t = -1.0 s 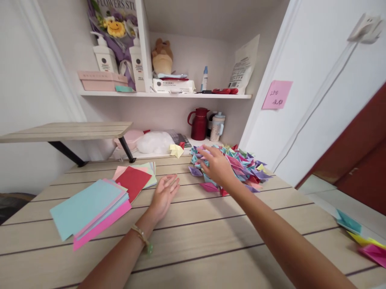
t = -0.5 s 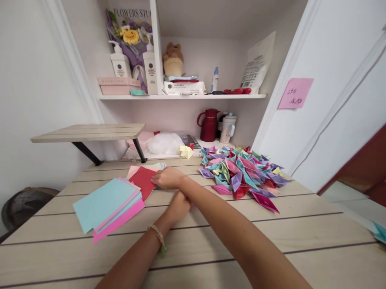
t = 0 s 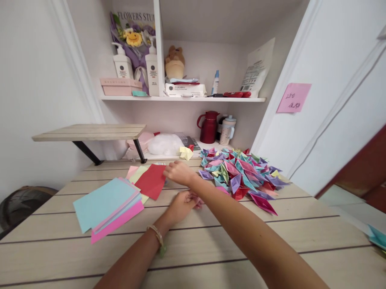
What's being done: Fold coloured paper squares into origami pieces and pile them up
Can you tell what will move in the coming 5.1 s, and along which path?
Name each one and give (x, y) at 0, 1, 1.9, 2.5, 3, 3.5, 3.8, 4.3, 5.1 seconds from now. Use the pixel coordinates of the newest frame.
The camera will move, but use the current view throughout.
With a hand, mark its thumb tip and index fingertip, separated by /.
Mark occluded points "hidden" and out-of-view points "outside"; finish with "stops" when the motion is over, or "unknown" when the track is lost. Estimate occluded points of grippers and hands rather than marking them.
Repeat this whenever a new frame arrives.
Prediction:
red paper square: (152, 181) (207, 188) (211, 202) (210, 199) (206, 198) (203, 193) (201, 192) (199, 196) (213, 186)
left hand: (200, 199)/(201, 199) (193, 194)/(194, 190) (185, 188)/(185, 195) (189, 185)/(189, 180) (199, 198)/(194, 187) (195, 191)/(195, 193) (194, 188)/(193, 187) (195, 192)/(192, 185) (203, 203)/(200, 192)
right hand: (170, 174)/(170, 176) (217, 189)/(214, 189) (227, 188)/(221, 194) (214, 193)/(212, 189) (210, 197)/(205, 189) (213, 192)/(207, 187) (212, 197)/(205, 187) (205, 204)/(203, 190) (222, 185)/(221, 180)

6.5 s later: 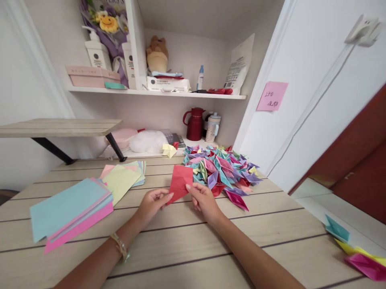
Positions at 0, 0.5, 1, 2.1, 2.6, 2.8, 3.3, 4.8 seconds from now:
red paper square: (180, 183) (174, 193) (176, 191) (178, 200) (171, 198) (172, 200) (176, 200) (177, 204)
left hand: (172, 195)/(173, 195) (171, 195)/(175, 189) (172, 194)/(170, 183) (173, 201)/(176, 188) (166, 202)/(173, 185) (167, 203)/(174, 187) (173, 204)/(174, 192) (171, 193)/(170, 192)
right hand: (188, 186)/(186, 189) (184, 193)/(184, 191) (184, 193)/(183, 182) (179, 201)/(172, 192) (178, 202)/(171, 183) (181, 201)/(174, 189) (186, 196)/(181, 191) (178, 205)/(178, 196)

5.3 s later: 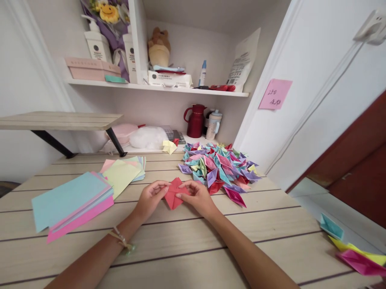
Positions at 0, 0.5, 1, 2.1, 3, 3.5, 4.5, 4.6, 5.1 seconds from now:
left hand: (170, 190)/(170, 187) (173, 195)/(172, 191) (174, 195)/(174, 191) (172, 193)/(171, 186) (175, 197)/(169, 196) (171, 193)/(170, 188) (174, 199)/(172, 187) (173, 197)/(172, 189) (172, 196)/(172, 189)
right hand: (179, 197)/(181, 189) (180, 194)/(175, 191) (180, 192)/(177, 194) (182, 194)/(178, 190) (189, 190)/(185, 186) (183, 195)/(176, 187) (177, 197)/(175, 187) (178, 196)/(174, 190) (178, 195)/(174, 196)

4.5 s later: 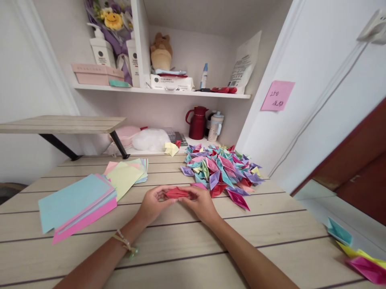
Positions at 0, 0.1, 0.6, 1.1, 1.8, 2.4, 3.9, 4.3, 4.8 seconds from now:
red paper square: (176, 193) (175, 194) (178, 198) (175, 206) (179, 198) (177, 195) (177, 202) stops
left hand: (176, 201)/(175, 189) (175, 200)/(175, 191) (175, 198)/(174, 191) (175, 196)/(175, 194) (179, 203)/(178, 196) (178, 200)/(179, 200) (175, 197)/(177, 203) (174, 195)/(175, 200) (174, 195)/(174, 200)
right hand: (180, 199)/(178, 189) (181, 198)/(177, 192) (180, 197)/(177, 198) (176, 203)/(173, 198) (184, 197)/(179, 193) (183, 193)/(182, 192) (183, 198)/(180, 199) (184, 198)/(180, 198) (183, 203)/(178, 203)

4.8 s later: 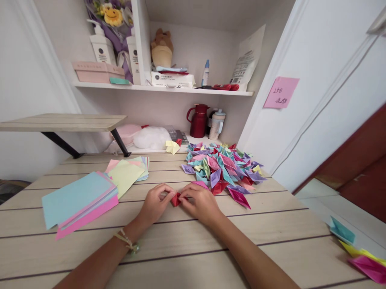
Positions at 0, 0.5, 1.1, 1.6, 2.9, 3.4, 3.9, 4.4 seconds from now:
red paper square: (176, 199) (178, 195) (176, 194) (177, 192) (228, 155) hidden hidden hidden
pale yellow paper square: (125, 175) (125, 175) (125, 175) (125, 175) (127, 169) (178, 182) (177, 190) (169, 195)
left hand: (174, 193)/(175, 198) (174, 197)/(173, 185) (175, 196)/(171, 193) (175, 195)/(173, 190) (131, 176)/(132, 175) (162, 181)/(160, 180) (160, 185)/(160, 183) (163, 187)/(160, 176)
right hand: (183, 201)/(179, 200) (185, 197)/(182, 198) (178, 201)/(178, 192) (180, 197)/(179, 190) (224, 168)/(225, 158) (189, 187)/(184, 183) (194, 186)/(191, 182) (189, 194)/(183, 195)

